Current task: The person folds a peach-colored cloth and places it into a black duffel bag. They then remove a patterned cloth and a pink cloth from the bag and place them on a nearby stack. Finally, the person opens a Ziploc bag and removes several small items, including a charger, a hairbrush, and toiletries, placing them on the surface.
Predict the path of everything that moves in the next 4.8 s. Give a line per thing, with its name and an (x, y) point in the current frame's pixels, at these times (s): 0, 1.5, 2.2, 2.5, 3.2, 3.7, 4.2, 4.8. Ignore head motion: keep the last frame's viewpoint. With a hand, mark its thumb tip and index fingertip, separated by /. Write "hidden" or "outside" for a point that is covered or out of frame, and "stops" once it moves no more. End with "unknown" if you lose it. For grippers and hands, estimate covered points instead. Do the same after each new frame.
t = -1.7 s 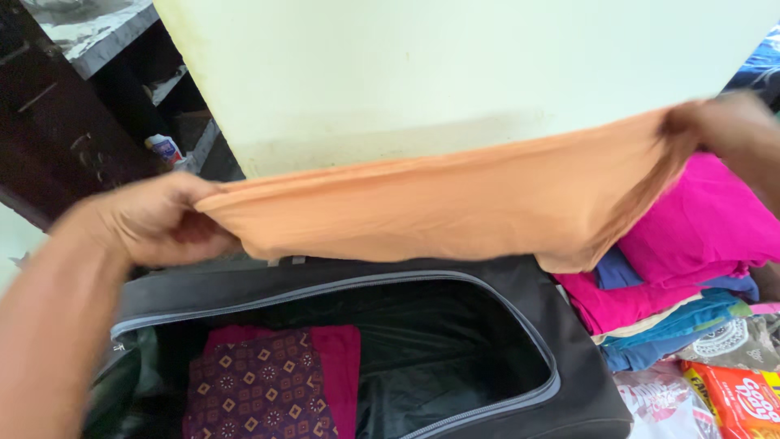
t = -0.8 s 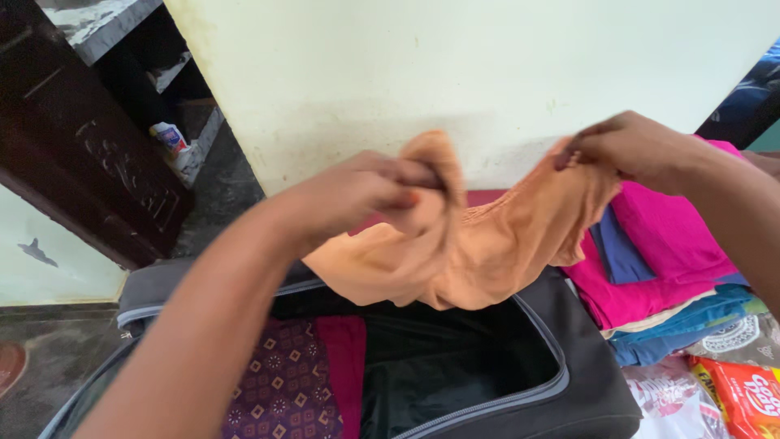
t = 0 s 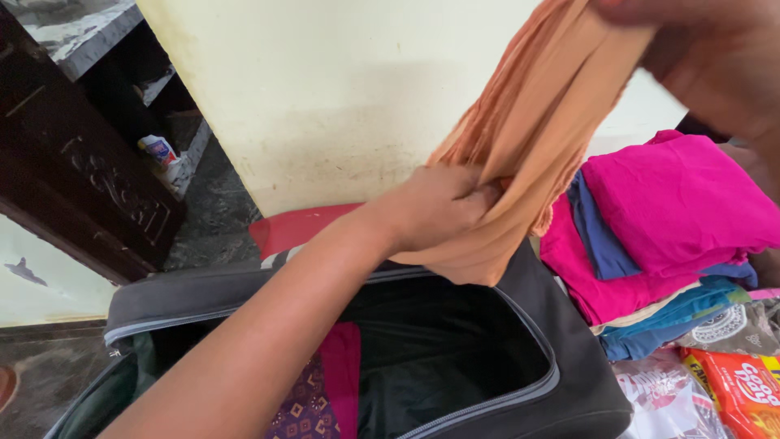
peach cloth: (530, 140) (467, 107) (458, 156) (450, 122) (506, 315) (456, 266) (449, 230) (457, 234)
left hand: (497, 190)/(510, 171) (335, 22)/(340, 26) (343, 117)/(358, 100) (350, 96)/(363, 64) (429, 381)/(470, 360) (363, 236)/(389, 244) (336, 251)/(353, 209) (367, 226)/(360, 229)
right hand: (575, 51)/(557, 42) (618, 42)/outside (589, 104)/(564, 91) (617, 67)/(596, 47) (650, 280)/(628, 294) (529, 224)/(499, 244) (502, 197)/(518, 174) (412, 307)/(395, 230)

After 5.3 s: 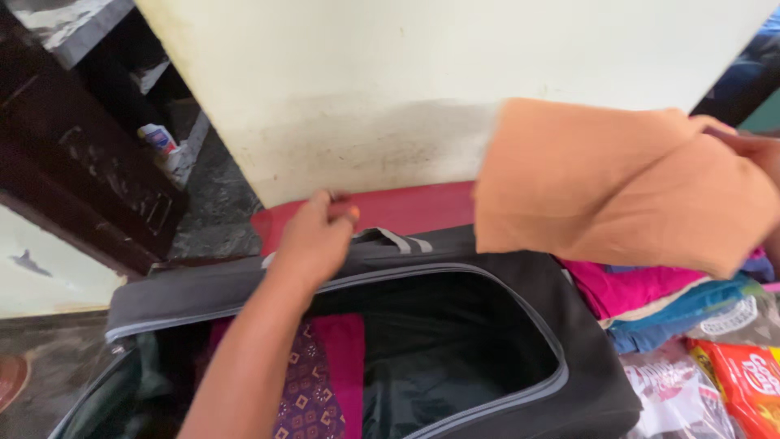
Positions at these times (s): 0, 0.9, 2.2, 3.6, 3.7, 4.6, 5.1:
peach cloth: (622, 185) (766, 164) hidden hidden hidden hidden hidden
purple patterned cloth: (305, 388) (305, 388) (305, 388) (251, 351) (256, 349) (269, 344) (263, 335)
black duffel bag: (378, 341) (387, 343) (364, 367) (316, 378) (313, 385) (320, 408) (331, 403)
left hand: (357, 212)/(347, 195) (398, 278)/(383, 247) (356, 337)/(340, 285) outside/(312, 424) outside/(312, 428) outside outside/(333, 434)
right hand: (707, 119)/(673, 120) (716, 157)/(707, 147) (605, 160)/(609, 128) (331, 380)/(330, 373) (330, 382)/(332, 376) (319, 372)/(331, 375) (306, 334)/(303, 339)

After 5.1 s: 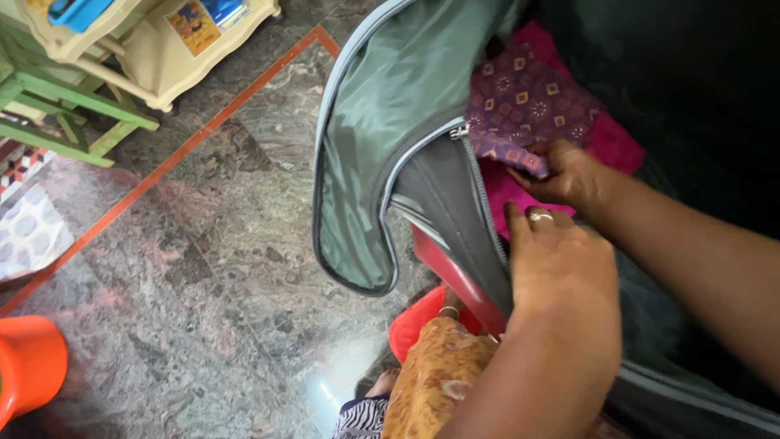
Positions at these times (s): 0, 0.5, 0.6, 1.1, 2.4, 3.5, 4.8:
purple patterned cloth: (526, 107) (623, 131) (668, 174) outside outside outside outside
pink cloth: (603, 146) (603, 146) (603, 146) (603, 146) (603, 146) (472, 179) (538, 165)
black duffel bag: (622, 219) (651, 229) (634, 236) (677, 199) (756, 283) (722, 237) (665, 211)
left hand: (587, 294)/(565, 242) (554, 237)/(537, 217) (558, 189)/(558, 187) outside/(760, 186) outside (424, 237)/(410, 234) (514, 154)/(511, 152)
right hand: (525, 146)/(515, 148) (736, 204)/(666, 211) outside/(719, 239) outside outside outside outside

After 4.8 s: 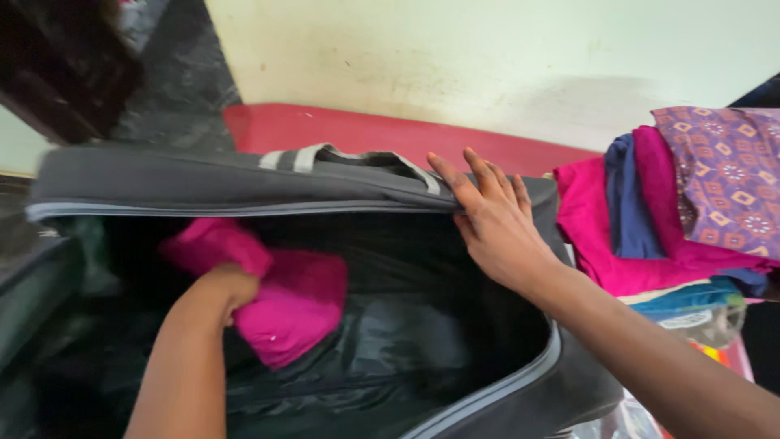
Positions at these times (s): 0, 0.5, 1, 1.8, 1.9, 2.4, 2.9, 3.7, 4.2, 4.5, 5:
pink cloth: (274, 293) (390, 312) (627, 237) (614, 279) (655, 191) (645, 117) (681, 200) outside outside outside outside
black duffel bag: (347, 305) (392, 317) (392, 317) (392, 317) (392, 317) (392, 317) (392, 317) (392, 317) (392, 317) (392, 317) (397, 348)
left hand: (255, 290)/(258, 284) (384, 294)/(415, 275) (631, 17)/(571, 140) outside outside (647, 72)/(706, 122) (661, 112)/(692, 136) (703, 58)/(691, 119) (578, 169)/(546, 178) (215, 213)/(176, 174) (286, 269)/(203, 174)
right hand: (462, 220)/(437, 157) (479, 341)/(452, 186) (757, 124)/(683, 114) outside outside/(767, 179) (715, 258)/(673, 175) outside/(752, 226) outside outside (762, 279)/outside (497, 302)/(561, 215)

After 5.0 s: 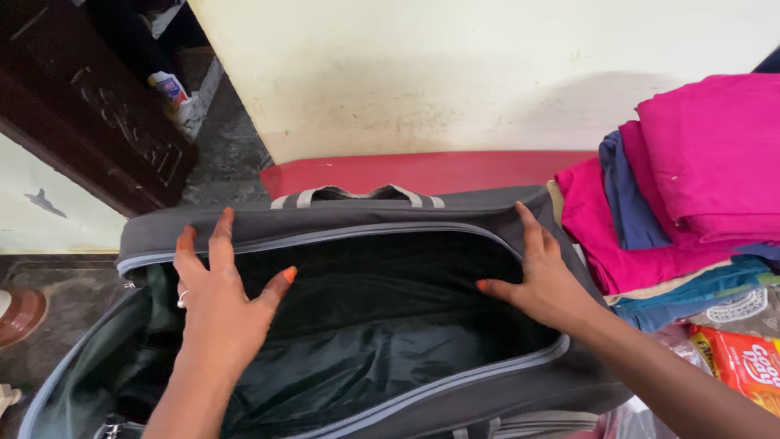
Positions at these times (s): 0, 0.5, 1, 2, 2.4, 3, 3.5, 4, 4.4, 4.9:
black duffel bag: (366, 317) (360, 318) (360, 319) (359, 313) (363, 299) (361, 278) (368, 198) (369, 200) (367, 203) (357, 200)
left hand: (291, 278)/(220, 214) (168, 368)/(83, 318) (129, 400)/(80, 351) (98, 388)/(81, 370) (115, 370)/(101, 362) (91, 310)/(85, 294) (129, 224)/(139, 204) (166, 199)/(153, 181) (294, 226)/(270, 189) (394, 269)/(367, 236)
right hand: (483, 287)/(527, 201) (526, 300)/(528, 222) (547, 304)/(531, 247) (541, 292)/(550, 273) (553, 272)/(565, 253) (570, 215)/(580, 203) (566, 143)/(566, 133) (549, 160)/(553, 143) (526, 190)/(522, 172) (489, 238)/(485, 213)

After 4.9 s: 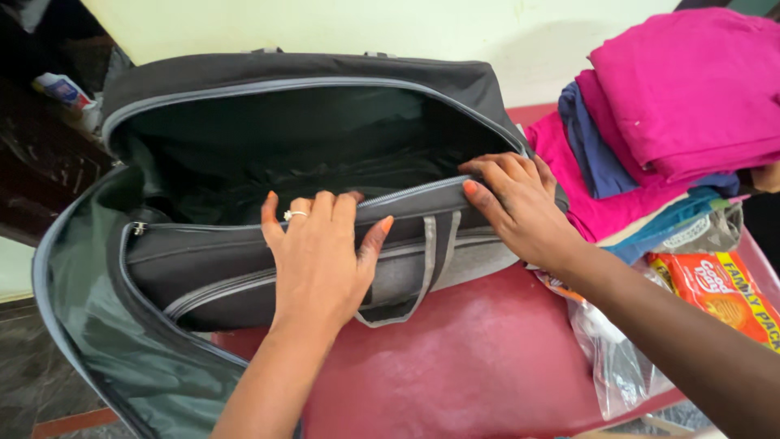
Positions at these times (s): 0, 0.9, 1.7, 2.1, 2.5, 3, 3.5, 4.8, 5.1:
black duffel bag: (329, 189) (308, 207) (351, 209) stops
clear Ziploc bag of small items: (615, 348) (615, 348) (633, 318) (636, 325) (632, 330) (597, 323) (504, 359) (474, 347) (464, 343)
left hand: (387, 225)/(356, 197) (385, 259)/(350, 195) (653, 408)/(630, 345) (645, 414)/(621, 347) (552, 403)/(540, 342) (546, 392)/(524, 343) (460, 362)/(468, 330) (428, 370)/(428, 327) (447, 362)/(416, 322)
right hand: (472, 189)/(464, 170) (575, 267)/(598, 227) (668, 366)/(698, 327) (671, 370)/(684, 327) (652, 357)/(679, 307) (615, 316)/(629, 299) (521, 351)/(531, 359) (537, 386)/(544, 371) (539, 371)/(539, 366)

